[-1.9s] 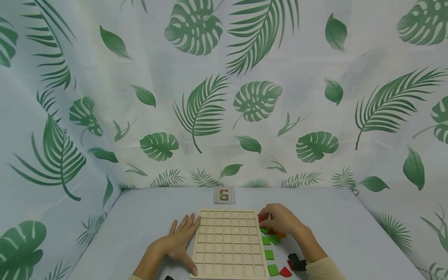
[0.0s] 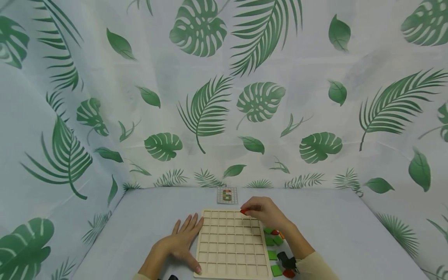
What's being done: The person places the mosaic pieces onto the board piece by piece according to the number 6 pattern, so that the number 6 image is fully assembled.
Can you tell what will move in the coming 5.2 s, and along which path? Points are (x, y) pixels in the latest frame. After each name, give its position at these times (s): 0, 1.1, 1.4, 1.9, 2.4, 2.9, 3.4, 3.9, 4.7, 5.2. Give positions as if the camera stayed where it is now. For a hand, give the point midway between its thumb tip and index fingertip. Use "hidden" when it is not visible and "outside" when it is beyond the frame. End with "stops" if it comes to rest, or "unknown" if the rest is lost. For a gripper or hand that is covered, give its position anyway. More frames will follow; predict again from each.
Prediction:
red quarter-circle tile: (244, 212) (223, 219) stops
right hand: (250, 211) (230, 216) (230, 218) (229, 221) (229, 222) (245, 211) (263, 206) (276, 216) (289, 234) (290, 226)

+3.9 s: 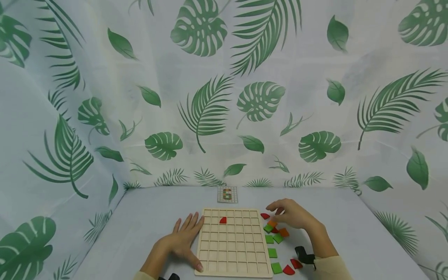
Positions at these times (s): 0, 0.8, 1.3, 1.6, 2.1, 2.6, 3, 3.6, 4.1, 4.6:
orange square tile: (283, 233) (284, 232) (284, 224) (279, 208) (268, 200) (249, 202) (242, 204) (231, 211) (230, 218) (231, 220)
right hand: (276, 215) (289, 232) (289, 224) (283, 209) (272, 203) (254, 200) (247, 203) (238, 210) (238, 216) (239, 219)

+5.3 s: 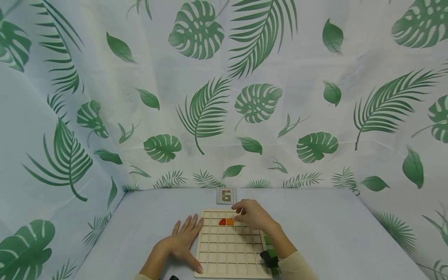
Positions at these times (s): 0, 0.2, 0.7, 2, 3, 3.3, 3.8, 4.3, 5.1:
red quarter-circle tile: (287, 271) (287, 271) (287, 271) (286, 266) (284, 255) (282, 253) (267, 221) (248, 205) (240, 208)
right hand: (240, 214) (242, 212) (251, 216) (293, 263) (292, 255) (291, 252) (272, 225) (253, 207) (246, 206)

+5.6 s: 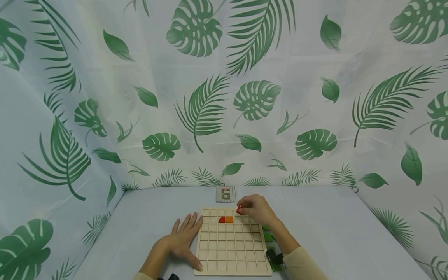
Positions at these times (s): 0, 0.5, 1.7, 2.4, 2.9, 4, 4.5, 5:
red quarter-circle tile: (240, 210) (239, 216) (237, 220) stops
right hand: (246, 207) (245, 213) (243, 219) (243, 215) (256, 206) (273, 226) (280, 247) (284, 264)

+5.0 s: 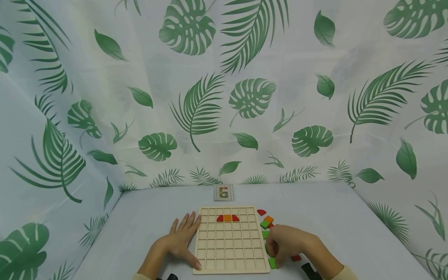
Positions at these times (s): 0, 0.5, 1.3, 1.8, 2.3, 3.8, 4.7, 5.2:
green square tile: (273, 263) (272, 262) (246, 215) (232, 208) (226, 211) (222, 226) stops
right hand: (282, 261) (282, 260) (250, 216) (237, 209) (233, 212) (229, 226) stops

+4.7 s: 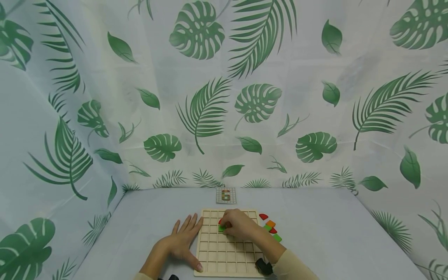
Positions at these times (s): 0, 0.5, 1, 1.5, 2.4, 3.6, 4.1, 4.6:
orange square tile: (271, 224) (271, 224) (271, 224) (271, 224) (271, 224) (271, 225) (272, 226) (268, 215)
right hand: (229, 230) (229, 230) (229, 227) (237, 217) (266, 209) (277, 224) (278, 226) (272, 216)

